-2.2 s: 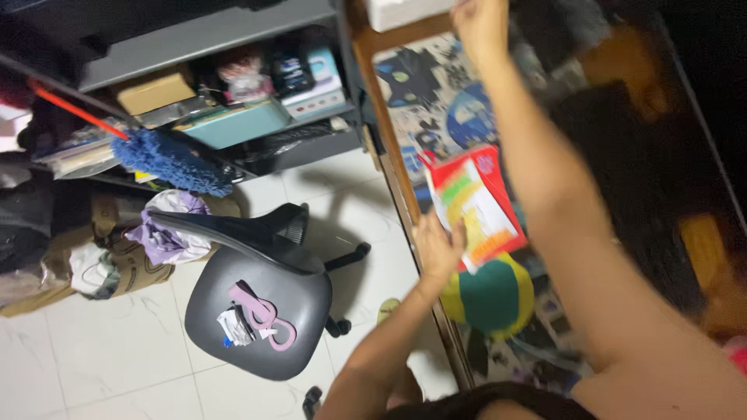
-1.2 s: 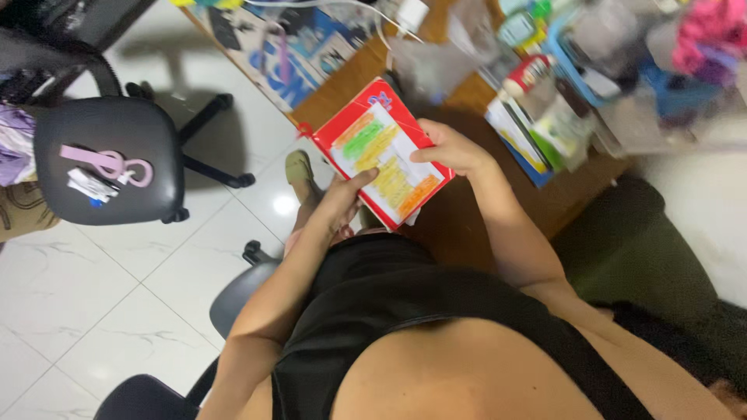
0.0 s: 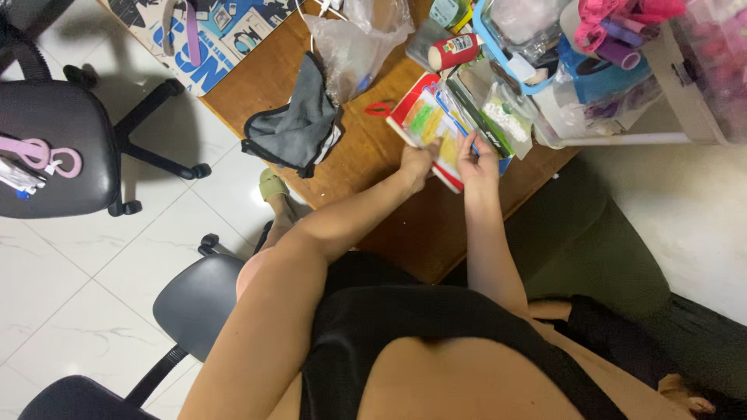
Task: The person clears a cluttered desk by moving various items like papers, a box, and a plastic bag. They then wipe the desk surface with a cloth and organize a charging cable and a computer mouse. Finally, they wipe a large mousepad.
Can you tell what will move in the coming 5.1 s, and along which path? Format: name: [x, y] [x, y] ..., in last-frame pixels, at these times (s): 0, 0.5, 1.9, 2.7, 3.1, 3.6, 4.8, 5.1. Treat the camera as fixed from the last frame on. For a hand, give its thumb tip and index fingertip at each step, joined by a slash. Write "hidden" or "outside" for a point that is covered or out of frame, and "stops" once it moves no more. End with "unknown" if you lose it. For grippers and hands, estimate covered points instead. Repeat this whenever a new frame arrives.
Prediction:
gray and green cloth: [294, 126] [294, 126] [410, 188] [384, 200] [369, 152] [382, 169] stops
white sock: [329, 142] [329, 142] [311, 115] [298, 151] hidden hidden [324, 176] [332, 160]
clear ruler: hidden hidden hidden [306, 121] [306, 121] [306, 121] [338, 141] [507, 156]
left hand: [440, 139]/[438, 135] [446, 139]/[449, 144] [309, 149]/[298, 124] [290, 145]/[279, 150] [327, 128]/[310, 110] [303, 122]/[287, 103] [328, 151]/[323, 150] [332, 130]/[322, 119]
right hand: [478, 133]/[475, 126] [484, 140]/[481, 134] [404, 180]/[427, 148] [367, 210]/[393, 185] [365, 145]/[384, 117] [337, 122]/[340, 110] [381, 170]/[379, 163] [510, 156]/[508, 140]

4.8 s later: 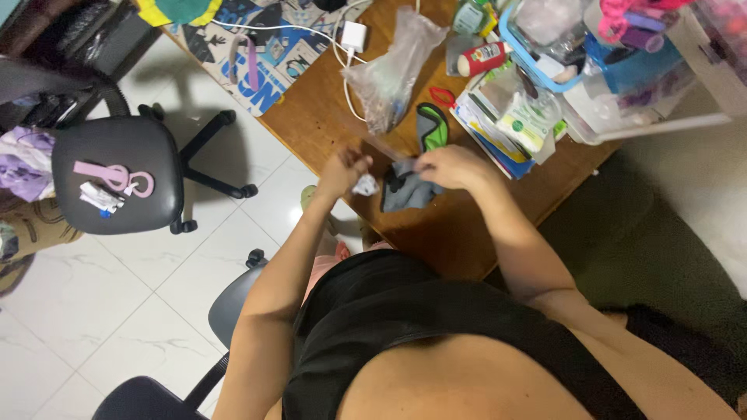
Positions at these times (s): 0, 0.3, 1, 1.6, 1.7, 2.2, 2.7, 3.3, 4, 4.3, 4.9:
gray and green cloth: [414, 173] [414, 173] [414, 173] [414, 173] [414, 173] [414, 173] [441, 214] [586, 179] [402, 206] [413, 216] [403, 181]
white sock: [365, 183] [374, 168] [379, 109] [450, 111] [452, 111] [437, 111] [382, 129] [304, 194] [326, 205] [307, 224] [414, 215]
clear ruler: [385, 148] [553, 149] hidden hidden hidden hidden hidden hidden hidden hidden hidden
left hand: [371, 159]/[365, 158] [374, 140]/[363, 130] [437, 110]/[448, 95] [467, 81]/[463, 31] [470, 84]/[463, 34] [447, 125]/[448, 82] [373, 150]/[374, 130] [306, 197]/[296, 185] [326, 206]/[298, 192] [295, 218]/[282, 207] [392, 199]/[389, 182]
right hand: [421, 174]/[418, 168] [551, 150]/[547, 135] [567, 114]/[569, 101] [559, 108]/[566, 95] [542, 106]/[546, 93] [490, 104]/[494, 87] [464, 217]/[465, 197] [593, 169]/[609, 163] [403, 201]/[409, 182] [415, 242]/[405, 224] [425, 181]/[411, 150]

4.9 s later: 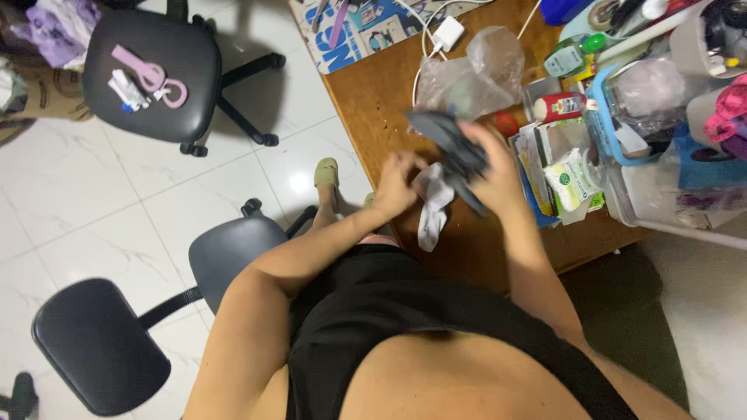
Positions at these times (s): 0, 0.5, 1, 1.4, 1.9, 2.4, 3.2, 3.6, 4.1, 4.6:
gray and green cloth: [453, 152] [476, 137] [480, 103] [476, 62] stops
white sock: [433, 203] [436, 154] stops
clear plastic bag: [473, 79] [503, 41] [290, 49] [264, 75] [293, 50] [283, 14] outside outside outside outside
small purple strap: [337, 23] [337, 23] [337, 23] [337, 23] [337, 23] [337, 23] [374, 39] outside outside outside
left hand: [418, 180]/[422, 162] [476, 40]/[490, 28] [266, 77]/[266, 86] [255, 109]/[259, 88] [289, 89]/[289, 58] [283, 60]/[283, 28] [247, 28]/outside outside outside outside
right hand: [462, 170]/[464, 133] [466, 159]/[475, 129] [466, 121]/[482, 98] [472, 60]/[486, 65] [472, 46]/[482, 38] [487, 65]/[502, 62] [387, 30]/[379, 21] outside outside outside

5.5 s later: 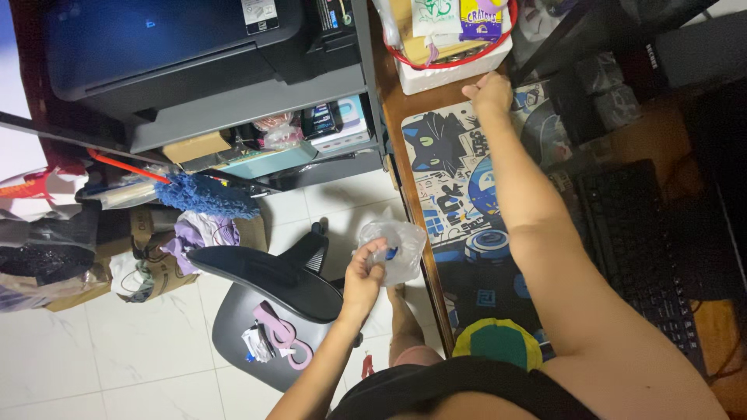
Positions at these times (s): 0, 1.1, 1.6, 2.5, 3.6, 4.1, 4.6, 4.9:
clear plastic bag: [391, 250] [451, 283] [427, 371] [412, 393] [242, 364] [239, 360] [258, 357] [261, 342]
round yellow and green fabric pad: [497, 345] [497, 345] [497, 315] outside [312, 310] stops
crumpled white and blue wrappers: [257, 343] [257, 343] [257, 343] [257, 343] [241, 339] [253, 343] [243, 400] outside
left hand: [381, 267]/[383, 243] [431, 311]/[439, 265] [422, 388]/[421, 353] [406, 419]/[401, 389] [253, 382]/[218, 371] [252, 381]/[220, 364] [270, 380]/[245, 352] [267, 374]/[233, 356]
right hand: [467, 90]/[479, 84] [559, 411]/[563, 404] [505, 317]/[535, 312] outside/[508, 411] [274, 300]/[280, 272] [295, 308]/[286, 307] [276, 334]/[270, 334] [270, 325]/[262, 318]

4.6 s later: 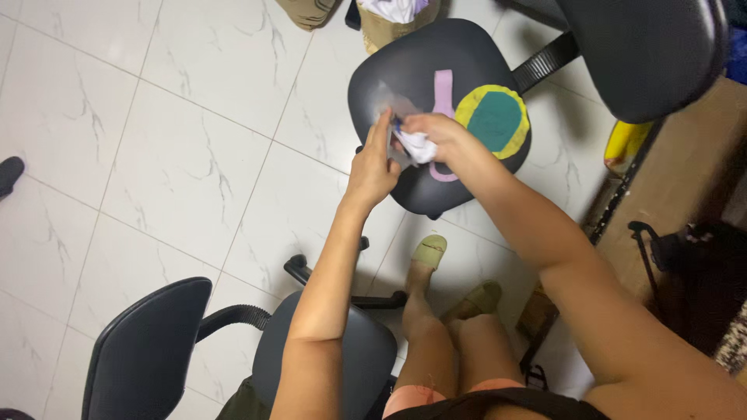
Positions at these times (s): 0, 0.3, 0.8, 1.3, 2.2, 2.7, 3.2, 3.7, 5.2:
clear plastic bag: [394, 126] [390, 118] [391, 105] [401, 117] [400, 122] [404, 121] [424, 116] [425, 147] [448, 131]
crumpled white and blue wrappers: [414, 142] [390, 130] [385, 112] [395, 121] [392, 122] [397, 121] hidden hidden hidden
left hand: [388, 164]/[385, 109] [383, 156]/[363, 106] [379, 139]/[364, 77] [380, 142]/[366, 87] [375, 147]/[364, 92] [382, 145]/[372, 91] [401, 146]/[399, 97] [397, 179]/[390, 137] outside
right hand: [403, 124]/[394, 120] [404, 107]/[396, 95] [422, 151]/[425, 145] [421, 149]/[421, 142] [435, 151]/[430, 144] [440, 134]/[442, 130] [411, 121]/[410, 118] [488, 222]/[491, 212] outside

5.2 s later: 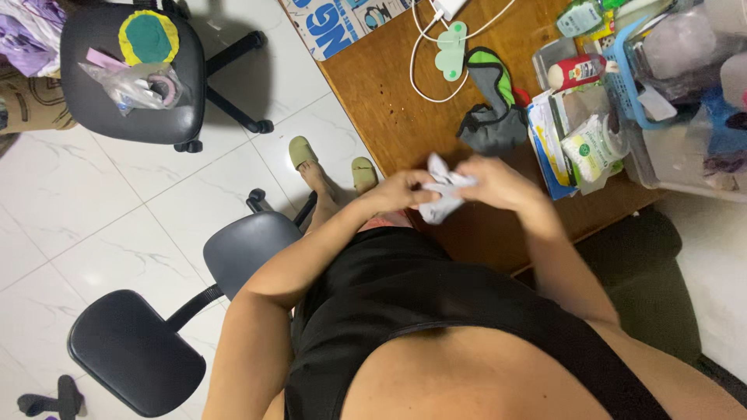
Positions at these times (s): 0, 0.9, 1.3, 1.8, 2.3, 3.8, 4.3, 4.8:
gray and green cloth: [493, 107] [435, 118] [424, 127] [369, 75] [493, 82] [475, 7] [475, 7] hidden
white sock: [442, 190] [516, 190] [516, 190] [516, 190] [516, 190] [516, 190] [516, 190] hidden
white charger with cable: [449, 5] outside outside outside outside outside [380, 81] outside
left hand: [432, 197]/[433, 188] [415, 26]/[411, 21] [414, 43]/[426, 11] [308, 101]/[324, 92] [347, 72]/[338, 46] outside outside [385, 78]/[387, 63]
right hand: [459, 198]/[457, 180] [420, 143]/[423, 110] [425, 128]/[435, 103] [368, 120]/[366, 77] [483, 121]/[490, 85] [403, 25]/outside [365, 47]/[357, 56] outside

